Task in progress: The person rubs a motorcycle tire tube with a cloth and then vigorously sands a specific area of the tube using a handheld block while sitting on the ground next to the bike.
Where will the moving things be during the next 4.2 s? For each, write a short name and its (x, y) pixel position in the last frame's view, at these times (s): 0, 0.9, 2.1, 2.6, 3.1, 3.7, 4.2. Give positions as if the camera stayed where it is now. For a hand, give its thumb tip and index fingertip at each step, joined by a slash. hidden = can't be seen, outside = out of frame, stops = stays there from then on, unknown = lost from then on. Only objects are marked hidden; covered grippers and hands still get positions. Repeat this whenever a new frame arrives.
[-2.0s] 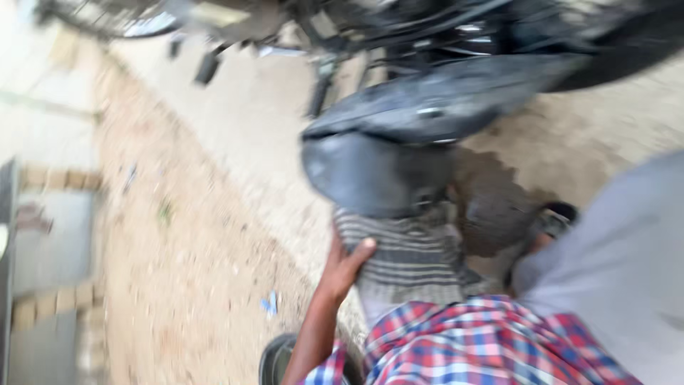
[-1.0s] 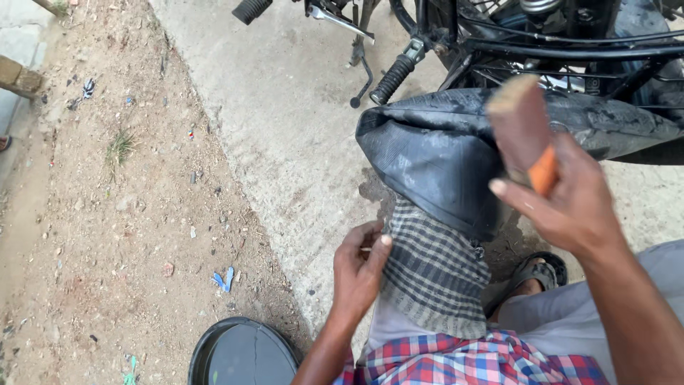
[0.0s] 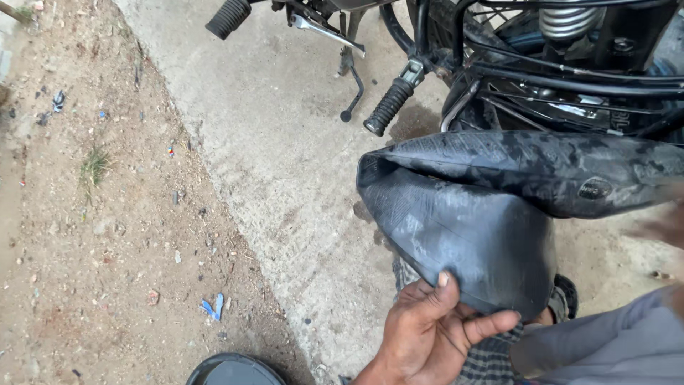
black rubber inner tube: (492, 214) (491, 182) (517, 205) (500, 180) (493, 189) (507, 170) (466, 166)
wooden sanding block: (581, 238) (680, 343) (559, 363) (559, 285) (579, 221) (544, 312) (500, 217)
left hand: (445, 270)/(480, 263) (476, 253)/(509, 243) (507, 294)/(519, 283) (511, 279)/(504, 288) (500, 284)/(514, 270) (500, 263)/(508, 274) (485, 261)/(488, 273)
right hand: (526, 236)/(544, 183) (622, 330)/(643, 258) (553, 318)/(585, 286) (542, 313)/(579, 268) (549, 259)/(588, 210) (511, 307)/(551, 269) (505, 257)/(531, 209)

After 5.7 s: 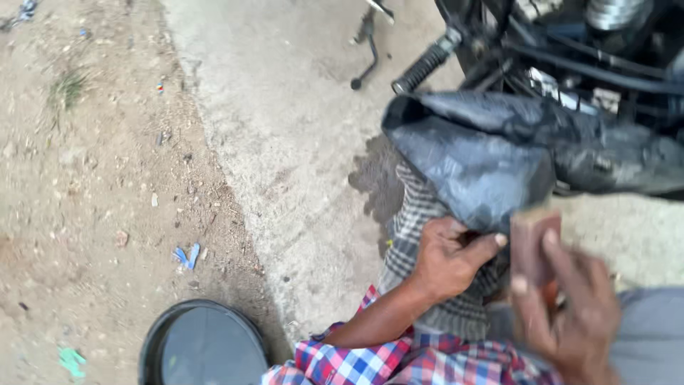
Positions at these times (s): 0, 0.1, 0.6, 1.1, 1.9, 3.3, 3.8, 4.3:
black rubber inner tube: (497, 160) (459, 159) (452, 164) (477, 193) (493, 176) (441, 164) (441, 155) (501, 169)
wooden sanding block: (534, 262) (515, 198) (501, 161) (566, 203) (519, 288) (490, 175) (493, 150) (578, 217)
left hand: (497, 243)/(496, 237) (496, 241)/(498, 237) (491, 245)/(495, 235) (490, 252)/(488, 248) (493, 253)/(496, 244) (483, 238)/(487, 229) (485, 230)/(490, 223) (496, 234)/(500, 223)
right hand: (524, 251)/(553, 211) (513, 226)/(534, 182) (511, 205)/(531, 158) (538, 208)/(563, 164) (517, 267)/(544, 232) (495, 208)/(505, 166) (498, 189)/(510, 144) (553, 217)/(585, 173)

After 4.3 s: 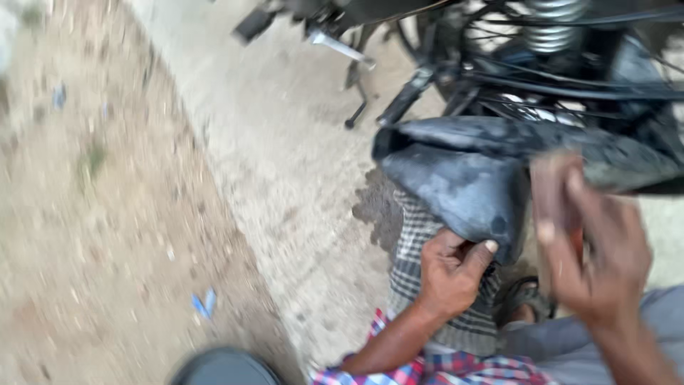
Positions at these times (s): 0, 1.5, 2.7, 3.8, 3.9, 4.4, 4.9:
black rubber inner tube: (486, 171) (461, 180) (443, 170) (469, 162) (474, 153) (458, 165) (423, 152)
wooden sanding block: (556, 209) (511, 181) (489, 162) (526, 237) (512, 246) (495, 233) (468, 178)
left hand: (487, 231)/(490, 221) (486, 251)/(487, 242) (472, 237)/(472, 232) (483, 232)/(479, 228) (482, 227)/(480, 227) (471, 235)/(472, 233) (474, 229)/(473, 227)
right hand: (534, 211)/(558, 168) (505, 212)/(519, 175) (487, 195)/(501, 154) (513, 250)/(535, 212) (501, 257)/(519, 216) (480, 241)/(482, 202) (476, 204)/(478, 166)

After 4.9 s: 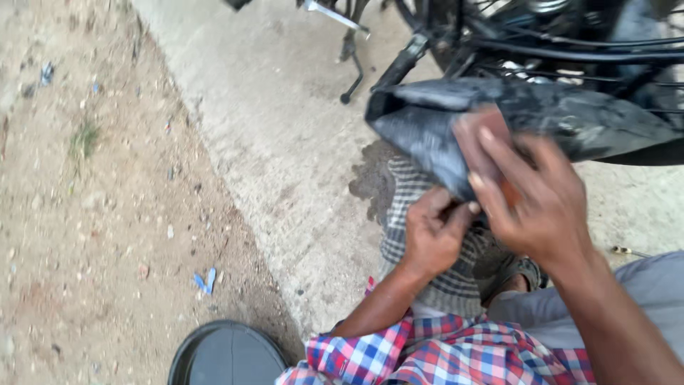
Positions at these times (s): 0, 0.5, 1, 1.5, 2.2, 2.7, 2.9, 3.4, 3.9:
black rubber inner tube: (444, 128) (473, 136) (506, 166) (512, 149) (494, 169) (488, 154) (439, 145) (490, 146) (482, 147)
wooden sanding block: (488, 158) (527, 125) (564, 216) (521, 253) (547, 206) (508, 238) (483, 146) (529, 213) (516, 211)
left hand: (482, 212)/(482, 211) (490, 214)/(494, 205) (486, 224)/(486, 216) (491, 230)/(494, 219) (479, 231)/(485, 216) (472, 232)/(480, 217) (468, 225)/(471, 215) (491, 231)/(485, 212) (479, 226)/(480, 226)
right hand: (491, 186)/(502, 147) (512, 166)/(537, 125) (534, 208)/(565, 171) (517, 238)/(544, 203) (521, 209)/(545, 175) (504, 230)/(523, 195) (486, 173)/(501, 132) (525, 217)/(547, 181) (503, 221)/(522, 180)

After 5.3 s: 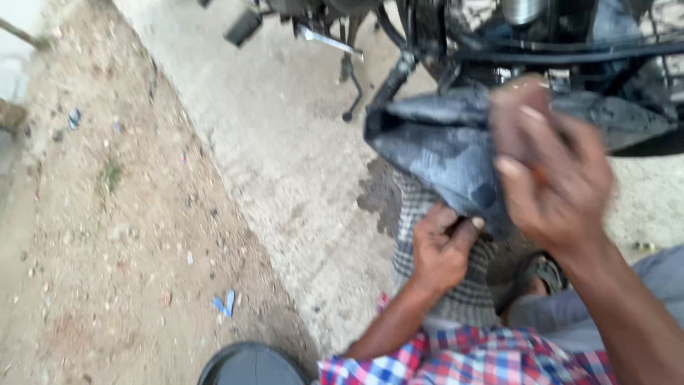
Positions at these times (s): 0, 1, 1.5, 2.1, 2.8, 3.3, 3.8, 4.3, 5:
black rubber inner tube: (465, 144) (483, 163) (459, 155) (437, 159) (442, 137) (466, 158) (474, 162) (477, 156) (486, 170)
wooden sanding block: (522, 137) (515, 246) (491, 223) (486, 138) (488, 162) (534, 200) (496, 260) (504, 224) (510, 256)
left hand: (480, 225)/(483, 215) (477, 239)/(479, 230) (463, 235)/(468, 227) (456, 232)/(460, 224) (473, 224)/(472, 223) (464, 236)/(461, 216) (475, 240)/(478, 228) (480, 238)/(486, 227) (481, 249)/(484, 239)
right hand: (509, 175)/(528, 136) (500, 240)/(510, 207) (481, 237)/(480, 202) (475, 173)/(483, 134) (485, 182)/(494, 138) (538, 200)/(550, 166) (491, 263)/(509, 220) (500, 229)/(516, 193) (506, 247)/(524, 213)

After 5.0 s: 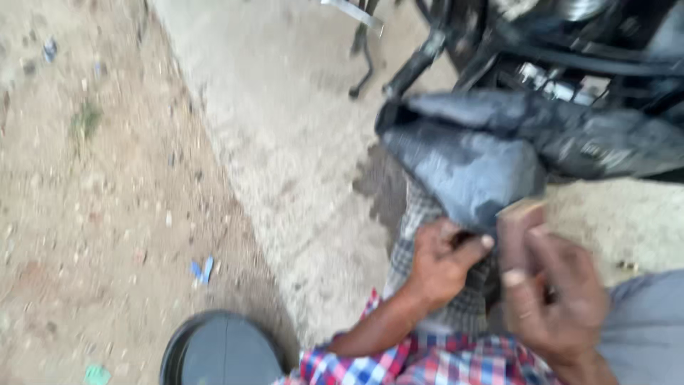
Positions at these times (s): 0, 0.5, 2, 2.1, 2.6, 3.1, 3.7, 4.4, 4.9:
black rubber inner tube: (497, 155) (481, 149) (470, 144) (428, 146) (430, 146) (477, 147) (476, 142) (499, 150) (476, 149)
wooden sanding block: (523, 257) (518, 236) (507, 218) (472, 149) (485, 141) (555, 186) (526, 191) (520, 263) (517, 203)
left hand: (487, 244)/(491, 232) (482, 238)/(487, 229) (474, 225)/(471, 212) (479, 226)/(476, 218) (475, 224)/(477, 207) (490, 222)/(492, 209) (497, 229)/(500, 226) (487, 235)/(493, 219) (483, 239)/(489, 231)
right hand: (519, 247)/(542, 209) (504, 232)/(522, 192) (493, 225)/(504, 181) (479, 183)/(486, 140) (491, 184)/(502, 140) (522, 196)/(546, 152) (521, 208)/(540, 170) (508, 247)/(525, 210) (510, 216)/(527, 176)

